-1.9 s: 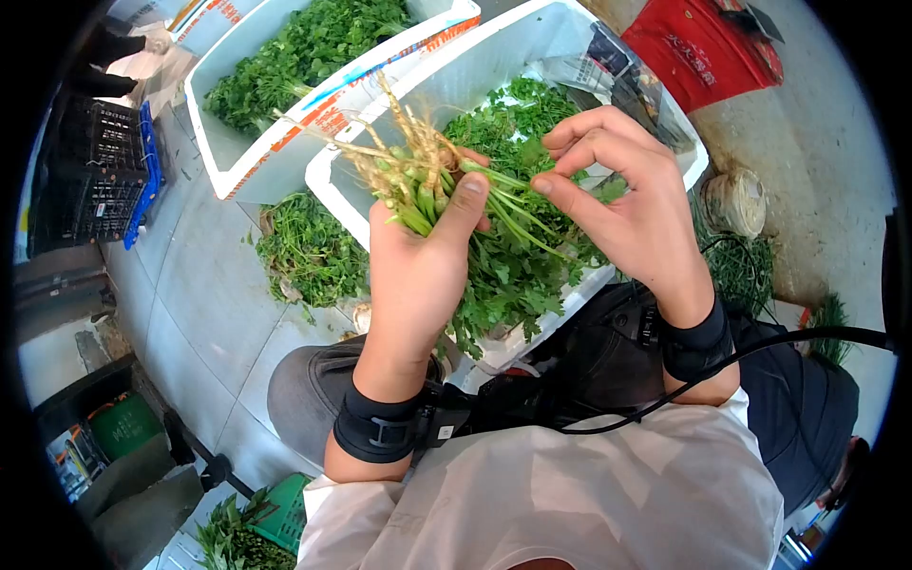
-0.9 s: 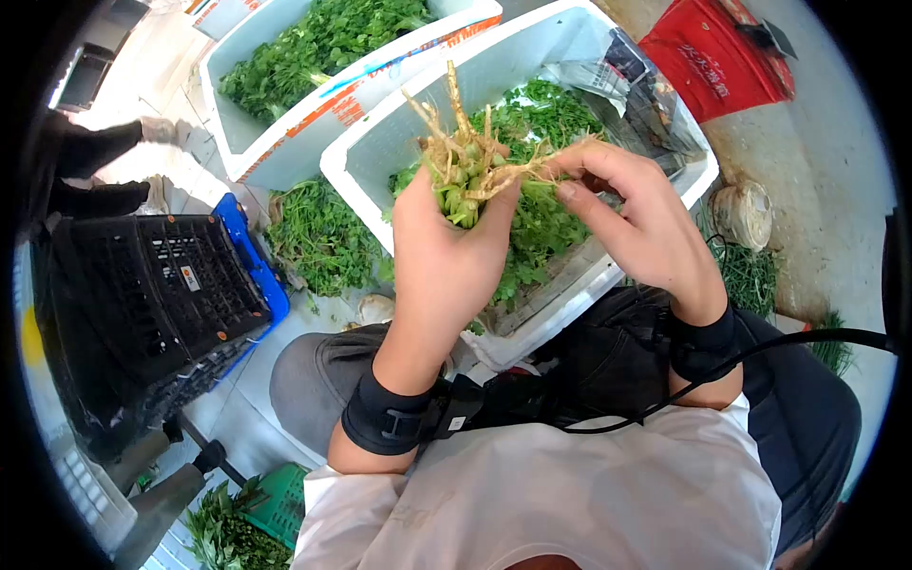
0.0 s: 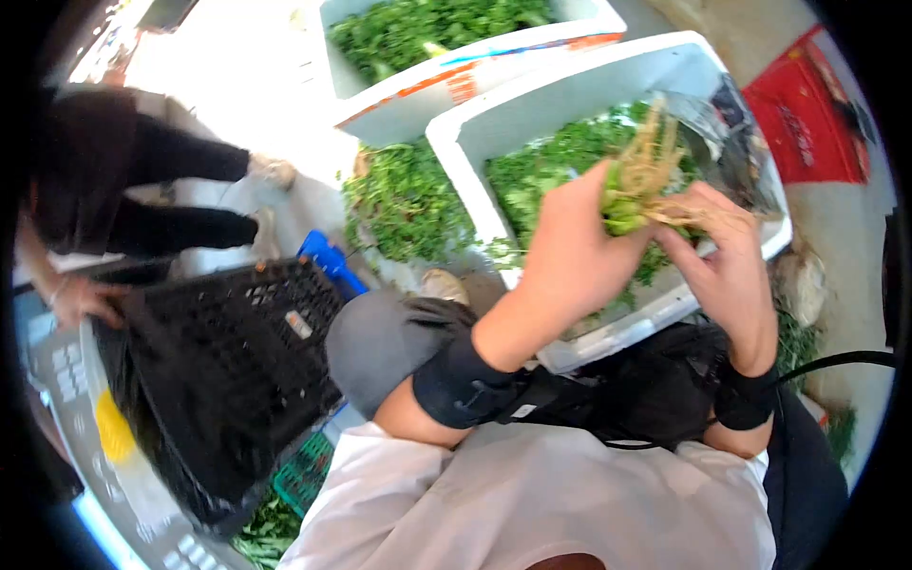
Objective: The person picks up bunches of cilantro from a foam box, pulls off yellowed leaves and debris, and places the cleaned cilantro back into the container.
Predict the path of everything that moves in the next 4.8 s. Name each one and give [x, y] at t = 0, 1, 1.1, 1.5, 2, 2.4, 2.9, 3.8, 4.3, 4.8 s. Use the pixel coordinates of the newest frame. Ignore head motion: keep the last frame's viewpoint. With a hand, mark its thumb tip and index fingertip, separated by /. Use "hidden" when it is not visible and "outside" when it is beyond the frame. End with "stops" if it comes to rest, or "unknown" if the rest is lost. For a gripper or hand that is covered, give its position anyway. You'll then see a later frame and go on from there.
bunch of cilantro with roots: [624, 207] [634, 238] [623, 228] [621, 223] [608, 218] [617, 224] [628, 229] [624, 223] [634, 228] [637, 230]
left hand: [649, 210]/[645, 189] [659, 228]/[661, 217] [657, 212]/[660, 201] [640, 195]/[646, 178] [639, 185]/[641, 169] [652, 192]/[641, 165] [678, 209]/[664, 183] [656, 180]/[657, 181] [677, 206]/[672, 183] [687, 208]/[678, 204]
right hand: [666, 228]/[660, 201] [727, 195]/[729, 167] [717, 198]/[719, 165] [702, 222]/[684, 197] [694, 237]/[684, 219] [677, 234]/[674, 207] [675, 231]/[671, 207] [654, 242]/[660, 221] [668, 227]/[677, 204] [679, 219]/[680, 203]

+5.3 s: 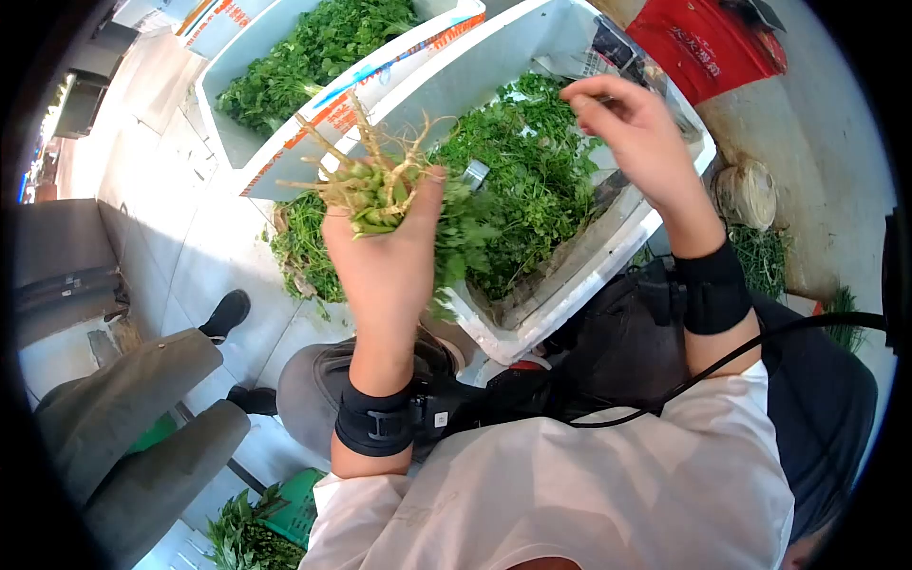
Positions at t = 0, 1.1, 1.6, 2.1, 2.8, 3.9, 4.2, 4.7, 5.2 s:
bunch of cilantro with roots: [392, 207] [356, 239] [376, 230] [382, 220] [438, 209] [440, 211] [441, 212] [447, 213] [448, 214]
twist tie with small white tag: [475, 174] hidden hidden hidden hidden hidden hidden [458, 163] [458, 163]
left hand: [442, 171]/[415, 171] [386, 241]/[356, 198] [398, 229]/[371, 196] [413, 218]/[389, 183] [469, 177]/[464, 165] [475, 168]/[463, 159] [465, 164]/[460, 163] [467, 166]/[467, 171] [469, 164]/[470, 178]
right hand: [588, 95]/[574, 89] [479, 212]/[477, 199] [482, 212]/[488, 211] [483, 192]/[488, 189] [494, 212]/[490, 178] [514, 203]/[499, 168] [515, 184]/[504, 164] [515, 181]/[510, 165] [524, 186]/[502, 167]

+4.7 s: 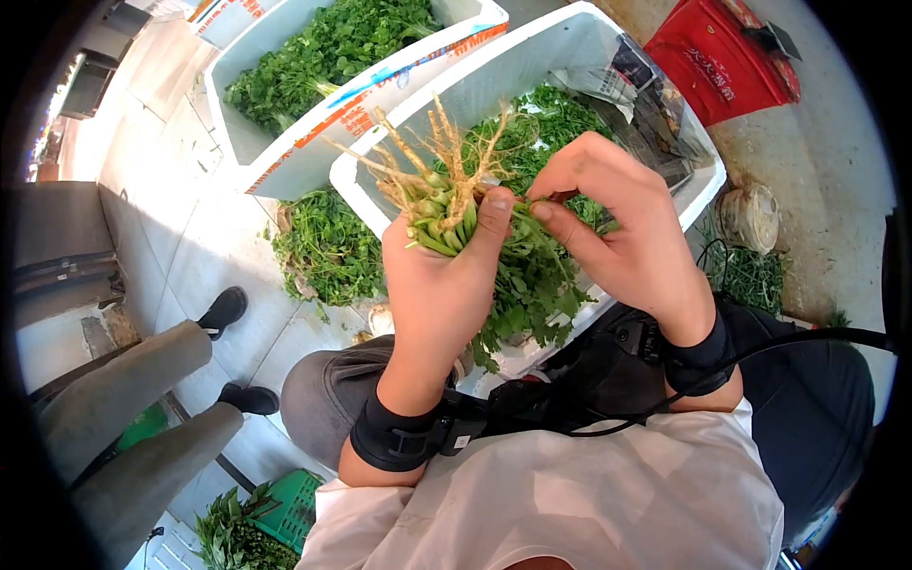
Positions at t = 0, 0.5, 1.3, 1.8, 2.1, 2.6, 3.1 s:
bunch of cilantro with roots: [477, 235] [479, 236] [489, 231] [499, 238] [493, 247] [483, 258] [500, 271]
twist tie with small white tag: [490, 182] [490, 183] hidden hidden hidden hidden [528, 211]
left hand: [501, 187]/[498, 191] [504, 186]/[502, 199] [515, 199]/[500, 185] [523, 208]/[504, 183] [527, 204]/[519, 186] [526, 219]/[525, 216] [538, 229]/[534, 221]
right hand: [549, 206]/[547, 190] [556, 211]/[538, 192] [542, 236]/[539, 209] [549, 231]/[550, 220] [547, 217]/[546, 199] [552, 217]/[546, 200] [555, 232]/[552, 211]

